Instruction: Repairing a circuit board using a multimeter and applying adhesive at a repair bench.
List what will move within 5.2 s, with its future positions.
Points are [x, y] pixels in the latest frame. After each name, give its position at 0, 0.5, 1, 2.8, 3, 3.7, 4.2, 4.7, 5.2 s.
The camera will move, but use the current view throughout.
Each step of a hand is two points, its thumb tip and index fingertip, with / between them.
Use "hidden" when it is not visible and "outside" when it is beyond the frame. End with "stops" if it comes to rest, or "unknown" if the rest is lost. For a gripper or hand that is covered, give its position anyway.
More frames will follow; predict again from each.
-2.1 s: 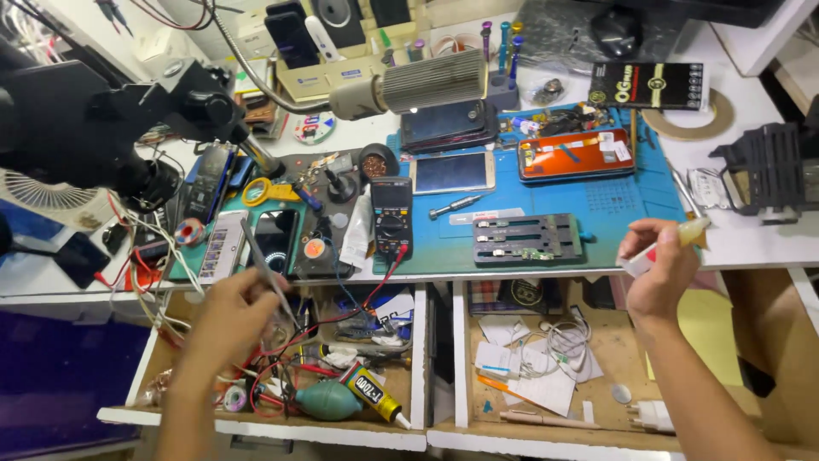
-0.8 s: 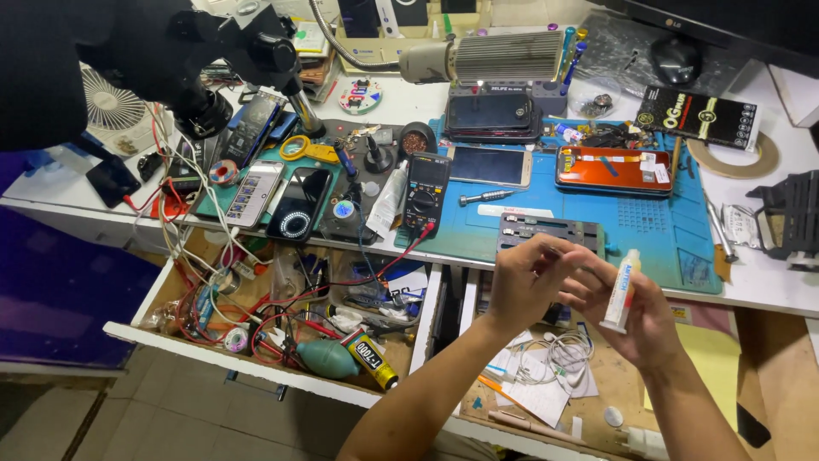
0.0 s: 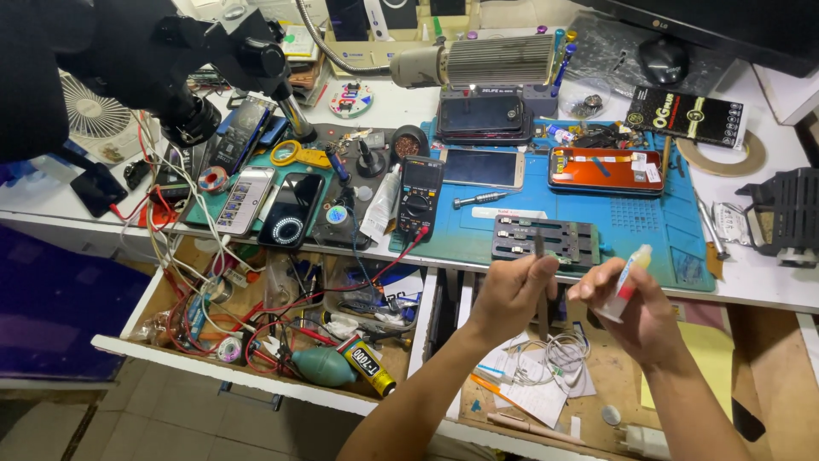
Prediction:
flux syringe with white label: [626, 284] [623, 294] [690, 273] hidden hidden hidden [674, 276] [693, 278] [651, 290]
curved metal tweezers: [541, 282] [571, 280] [663, 247] hidden hidden hidden [647, 259] [649, 271] [605, 284]
small blue and black pen-shaped tool: [337, 163] [337, 163] [337, 163] [323, 117] [363, 90] [389, 99] stops
left hand: [550, 261]/[550, 296] [551, 308]/[546, 327] [357, 227]/[374, 224] [333, 125]/[335, 112] [369, 97]/[371, 94] [387, 106]/[390, 105] [348, 111]/[349, 104] [590, 301]/[588, 308] [607, 307]/[592, 323]
right hand: [633, 269]/[596, 285] [630, 275]/[570, 268] [706, 253]/[661, 237] unknown

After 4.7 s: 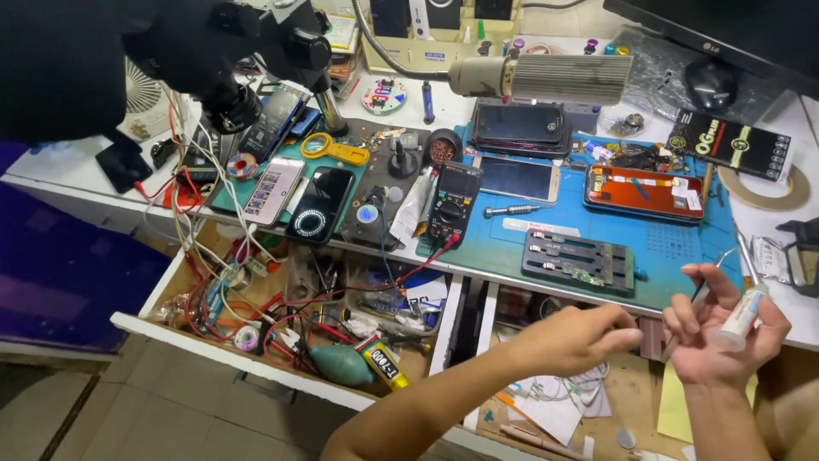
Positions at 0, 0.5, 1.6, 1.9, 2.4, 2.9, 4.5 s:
flux syringe with white label: [741, 318] [697, 326] [722, 300] [707, 293] [709, 305] [713, 322] hidden
curved metal tweezers: [694, 305] [646, 314] [629, 310] [615, 273] [646, 311] [622, 309] hidden
left hand: [634, 332]/[627, 337] [646, 338]/[628, 352] [620, 344]/[647, 302] [613, 314]/[627, 289] [621, 326]/[635, 309] [619, 331]/[627, 303] [289, 206]/[265, 169]
right hand: [762, 302]/[706, 268] [717, 310]/[649, 271] [747, 291]/[724, 298] [739, 290]/[713, 289] [742, 293]/[700, 300] [717, 305]/[707, 305] unknown

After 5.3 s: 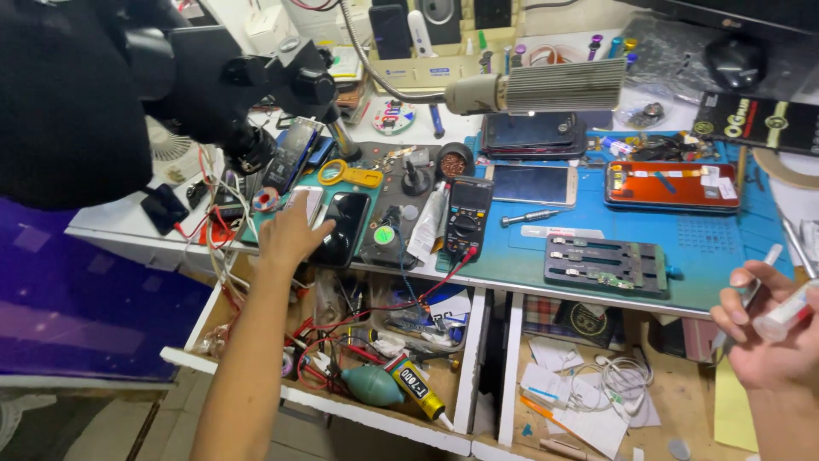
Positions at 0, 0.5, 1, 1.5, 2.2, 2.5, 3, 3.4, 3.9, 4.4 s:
flux syringe with white label: [787, 314] [779, 315] [781, 312] [787, 310] [749, 307] [727, 310] [793, 299] [790, 299] [733, 320] [718, 323]
curved metal tweezers: [745, 297] [745, 295] [749, 292] [750, 292] [700, 295] [694, 309] [593, 259] [696, 328] [673, 346] hidden
black smartphone: [340, 228] [343, 219] [327, 215] [340, 221] [352, 228] stops
left hand: [331, 225]/[303, 191] [349, 248]/[322, 196] [327, 229]/[306, 193] [350, 249]/[315, 197] [600, 308]/[603, 299] [698, 338]/[677, 331] [615, 279]/[627, 293] [672, 343]/[648, 354] [674, 353]/[659, 364] [671, 349]/[659, 365]
right hand: [804, 286]/[751, 269] [788, 283]/[747, 264] [797, 282]/[749, 265] [808, 279]/[749, 265] [770, 291]/[700, 252] [751, 296]/[676, 257] outside/[764, 268] outside/[775, 292] [723, 309]/[698, 325] [709, 313]/[694, 335]

